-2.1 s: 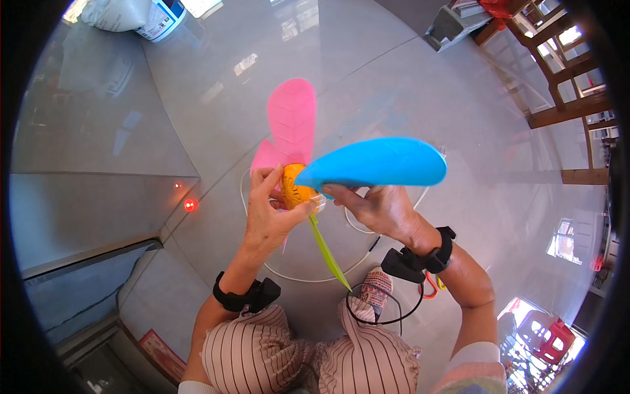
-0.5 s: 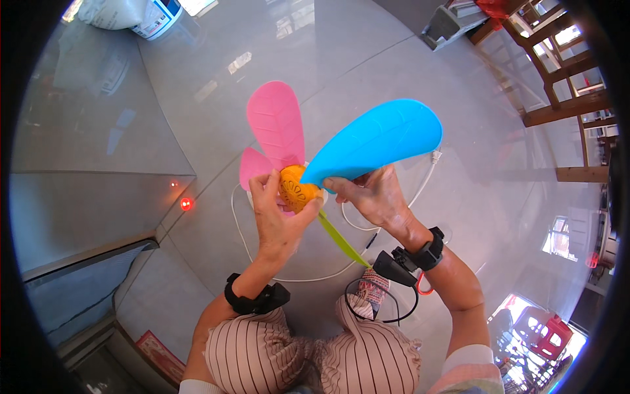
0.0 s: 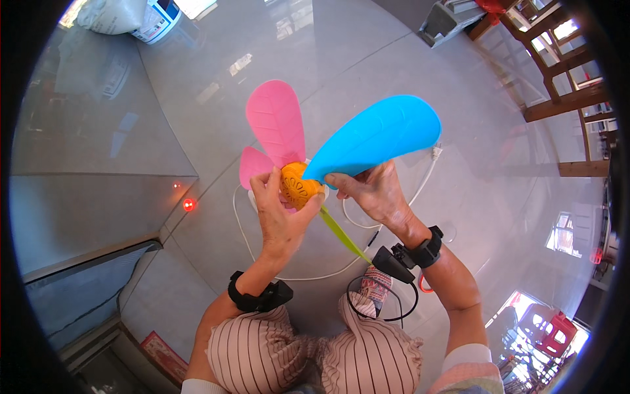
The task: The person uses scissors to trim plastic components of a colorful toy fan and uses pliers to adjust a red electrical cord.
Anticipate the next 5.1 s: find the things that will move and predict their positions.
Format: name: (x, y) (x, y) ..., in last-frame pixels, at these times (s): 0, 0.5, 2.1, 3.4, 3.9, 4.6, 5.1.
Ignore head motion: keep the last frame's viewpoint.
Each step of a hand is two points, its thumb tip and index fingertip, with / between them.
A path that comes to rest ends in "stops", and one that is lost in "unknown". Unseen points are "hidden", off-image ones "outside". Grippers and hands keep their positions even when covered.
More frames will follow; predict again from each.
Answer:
blue fan blade: (376, 136) (372, 125) (388, 146) (405, 179) (402, 165) (398, 239) (403, 233)
small fan with pink and green blades: (299, 185) (300, 186) (308, 193) (314, 196) (298, 186) (274, 187) (308, 176)
left hand: (321, 195)/(293, 170) (297, 195)/(284, 167) (310, 207)/(303, 172) (318, 214)/(310, 176) (297, 203)/(289, 167) (256, 207)/(244, 162) (258, 224)/(264, 178)
right hand: (329, 178)/(333, 157) (328, 172)/(325, 156) (344, 181)/(340, 166) (353, 195)/(353, 191) (378, 181)/(370, 173) (397, 226)/(399, 201) (406, 215)/(414, 190)

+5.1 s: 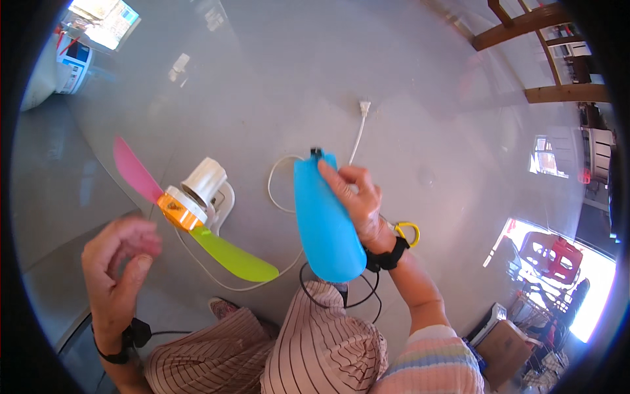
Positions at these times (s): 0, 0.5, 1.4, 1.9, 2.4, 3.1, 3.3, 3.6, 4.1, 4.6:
blue fan blade: (326, 218) (264, 175) (268, 204) (280, 223) (283, 226) (283, 228) (286, 229) (286, 227) (288, 229) (298, 234)
scissors with red and yellow handles: (397, 228) (397, 228) (390, 197) (368, 197) (370, 205) (372, 211) (375, 212) (375, 211) (378, 213) (397, 201)
left hand: (146, 263)/(141, 217) (272, 163)/(280, 160) (274, 217)/(283, 183) (290, 209)/(307, 188) (299, 221)/(310, 205) (298, 224)/(312, 199) (299, 222)/(317, 196) (299, 221)/(317, 188) (300, 220)/(321, 187) (309, 233)/(324, 207)
right hand: (330, 194)/(322, 167) (385, 147)/(384, 125) (376, 224)/(385, 213) (362, 257)/(373, 207) (358, 263)/(376, 204) (354, 265)/(385, 218) (352, 262)/(384, 222) (351, 256)/(385, 222) (354, 251)/(385, 223) (367, 246)/(403, 193)

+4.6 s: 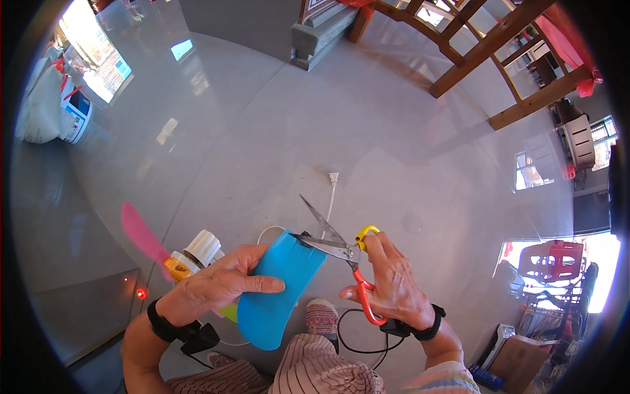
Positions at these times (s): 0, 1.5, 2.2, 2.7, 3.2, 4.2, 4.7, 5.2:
blue fan blade: (277, 288) (280, 291) (275, 282) (292, 303) (277, 246) (282, 281) (269, 278) (281, 283)
scissors with red and yellow handles: (352, 256) (343, 268) (341, 264) (340, 259) (360, 263) (356, 215) (322, 262) (318, 263)
left hand: (284, 286)/(296, 267) (287, 290)/(299, 271) (284, 276)/(296, 256) (296, 295)/(306, 281) (278, 266)/(287, 233) (289, 268)/(284, 235) (275, 249)/(281, 247) (285, 255)/(294, 255)
right hand: (335, 294)/(362, 249) (327, 303)/(355, 268) (324, 296)/(356, 271) (322, 290)/(353, 258) (341, 287)/(360, 267) (306, 251)/(318, 235) (307, 300)/(329, 259) (297, 300)/(324, 261)

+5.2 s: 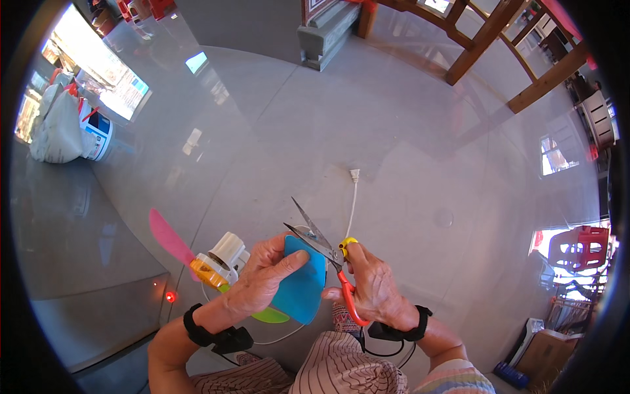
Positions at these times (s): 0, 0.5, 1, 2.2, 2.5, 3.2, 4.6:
blue fan blade: (301, 279) (300, 276) (304, 281) (257, 211) (248, 219) (248, 241) (216, 212)
scissors with red and yellow handles: (338, 259) (344, 262) (342, 262) (402, 266) stops
left hand: (304, 251)/(314, 252) (303, 244)/(311, 247) (308, 254)/(314, 255) (204, 183)/(219, 170) (170, 209)/(184, 195) (235, 289)/(199, 255) (237, 282)/(204, 259)
right hand: (318, 296)/(346, 257) (325, 290)/(355, 268) (327, 291)/(355, 267) (369, 285)/(376, 246) (274, 302)/(248, 236) (248, 256)/(244, 238) (217, 246)/(218, 236)

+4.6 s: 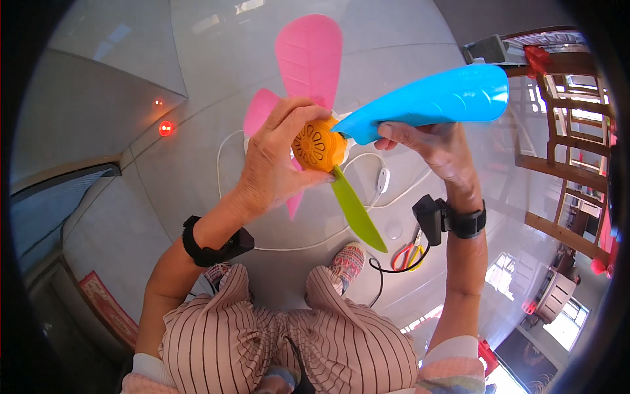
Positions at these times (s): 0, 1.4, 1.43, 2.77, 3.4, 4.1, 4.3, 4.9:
blue fan blade: (425, 102) (424, 114) (424, 115) (411, 89) (400, 85) (423, 129) (416, 140) (406, 142)
small fan with pink and green blades: (319, 146) (317, 144) (318, 144) (316, 145) (313, 146) (310, 147) (306, 148) (301, 149)
left hand: (327, 172)/(328, 120) (319, 178)/(322, 110) (318, 177)/(322, 110) (315, 174)/(321, 120) (317, 172)/(315, 121) (307, 175)/(308, 123) (304, 175)/(305, 125) (303, 177)/(299, 124)
right hand: (385, 128)/(382, 116) (360, 144)/(361, 124) (360, 145)/(360, 125) (348, 137)/(347, 116) (350, 135)/(349, 110) (369, 146)/(368, 133) (365, 152)/(360, 140) (356, 151)/(350, 143)

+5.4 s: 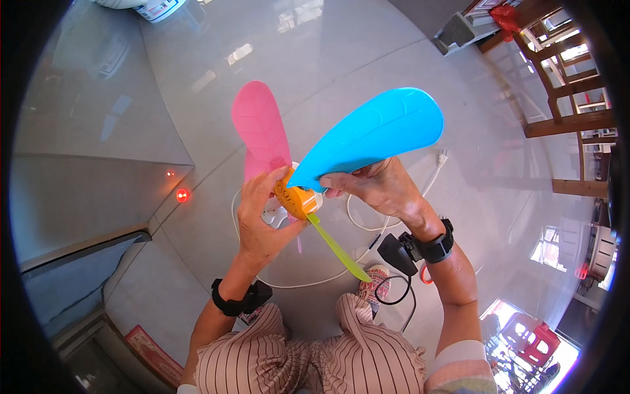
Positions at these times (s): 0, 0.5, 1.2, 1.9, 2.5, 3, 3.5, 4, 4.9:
blue fan blade: (370, 136) (377, 156) (397, 177) (422, 178) (412, 216) stops
small fan with pink and green blades: (297, 194) (298, 193) (315, 200) (302, 194) stops
scissors with red and yellow handles: (429, 266) (429, 266) (429, 266) (429, 266) (429, 266) (441, 248) (449, 281) (297, 254) (303, 245)
left hand: (304, 217)/(286, 174) (302, 216)/(285, 174) (313, 224)/(310, 182) (304, 218)/(294, 175) (288, 221)/(277, 167) (307, 216)/(268, 169) (314, 208)/(283, 171) (317, 208)/(292, 174) (317, 207)/(292, 173)
right hand: (323, 181)/(319, 166) (331, 189)/(326, 173) (364, 195)/(356, 183) (398, 195)/(396, 185) (419, 256)/(426, 254) (435, 269)/(445, 262) (448, 280)/(449, 284) (380, 243)/(404, 211) (378, 238)/(404, 210)

